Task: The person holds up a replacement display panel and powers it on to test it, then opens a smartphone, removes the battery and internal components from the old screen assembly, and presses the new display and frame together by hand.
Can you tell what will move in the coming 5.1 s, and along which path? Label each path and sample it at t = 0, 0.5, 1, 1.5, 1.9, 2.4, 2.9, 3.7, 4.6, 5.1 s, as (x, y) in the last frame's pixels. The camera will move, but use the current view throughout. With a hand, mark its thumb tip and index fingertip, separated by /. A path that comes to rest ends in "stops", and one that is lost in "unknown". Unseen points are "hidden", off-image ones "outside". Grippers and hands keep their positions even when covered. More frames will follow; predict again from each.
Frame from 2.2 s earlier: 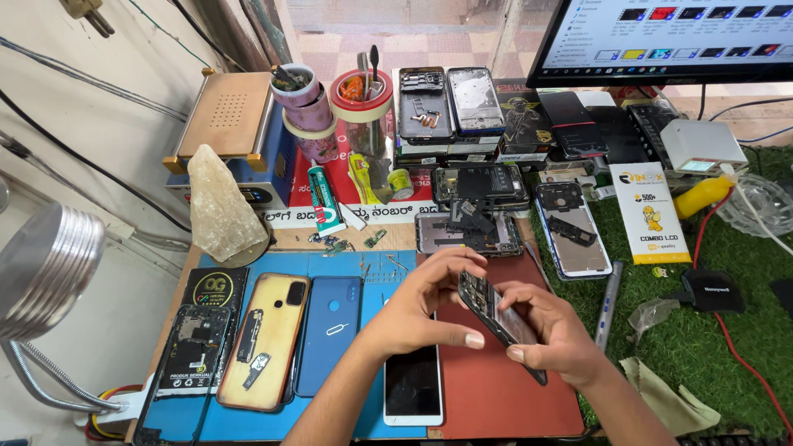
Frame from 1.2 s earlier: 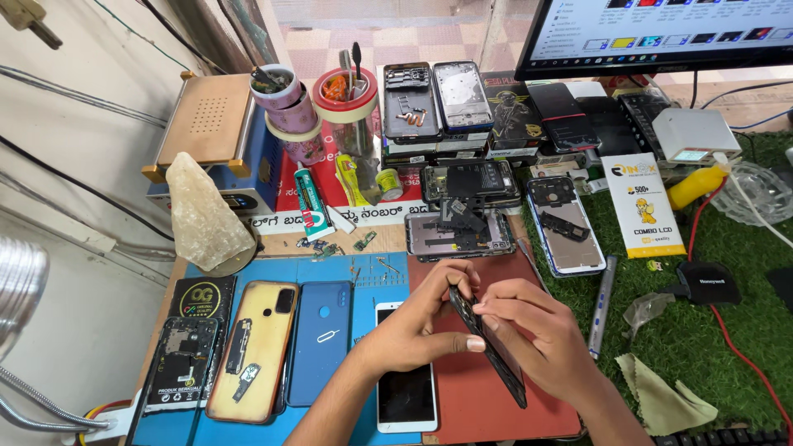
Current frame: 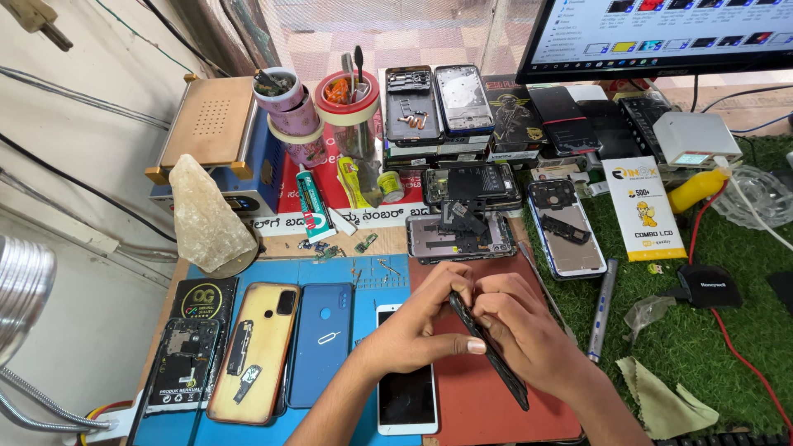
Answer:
right hand: (480, 320)/(481, 310) (480, 319)/(480, 310) (480, 323)/(482, 316) (482, 321)/(493, 309) (484, 321)/(487, 311) (495, 330)/(490, 319) (496, 340)/(484, 324) (511, 374)/(498, 344) (502, 358)/(494, 331) (499, 361)/(489, 338)

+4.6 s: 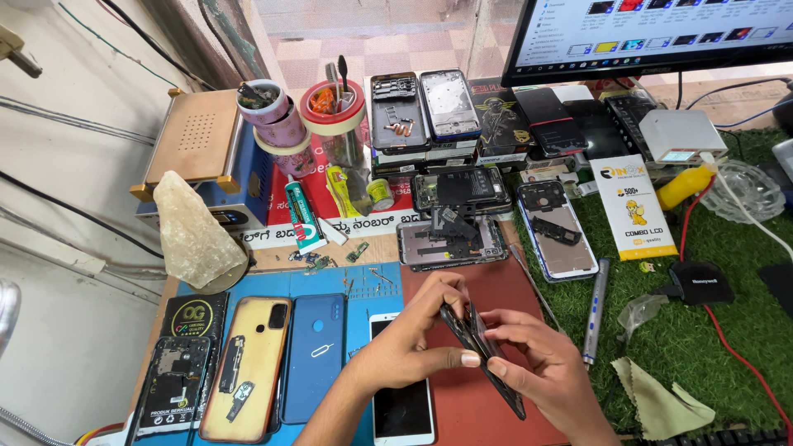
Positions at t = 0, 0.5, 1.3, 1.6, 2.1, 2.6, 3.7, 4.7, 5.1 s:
left hand: (474, 363)/(460, 318) (474, 366)/(461, 320) (486, 374)/(457, 314) stops
right hand: (498, 363)/(490, 337) (496, 367)/(485, 343) (498, 387)/(490, 348) (506, 368)/(492, 345) (481, 333)/(471, 318) (486, 339)/(472, 321) (510, 366)/(475, 330) (503, 360)/(475, 321) (500, 355)/(473, 319)

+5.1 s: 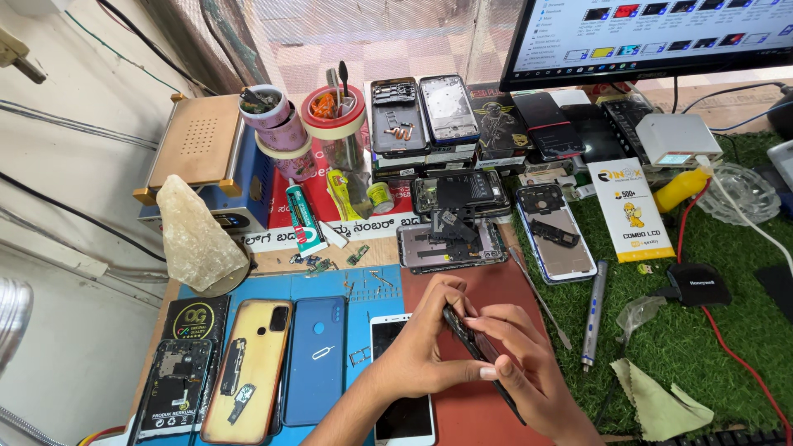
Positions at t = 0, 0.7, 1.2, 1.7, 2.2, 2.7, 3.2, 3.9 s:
right hand: (500, 357)/(472, 321) (501, 369)/(477, 328) (481, 388)/(476, 327) (464, 390)/(473, 328) (468, 381)/(475, 329) (470, 382)/(477, 331) (485, 377)/(472, 323) (490, 385)/(470, 323)

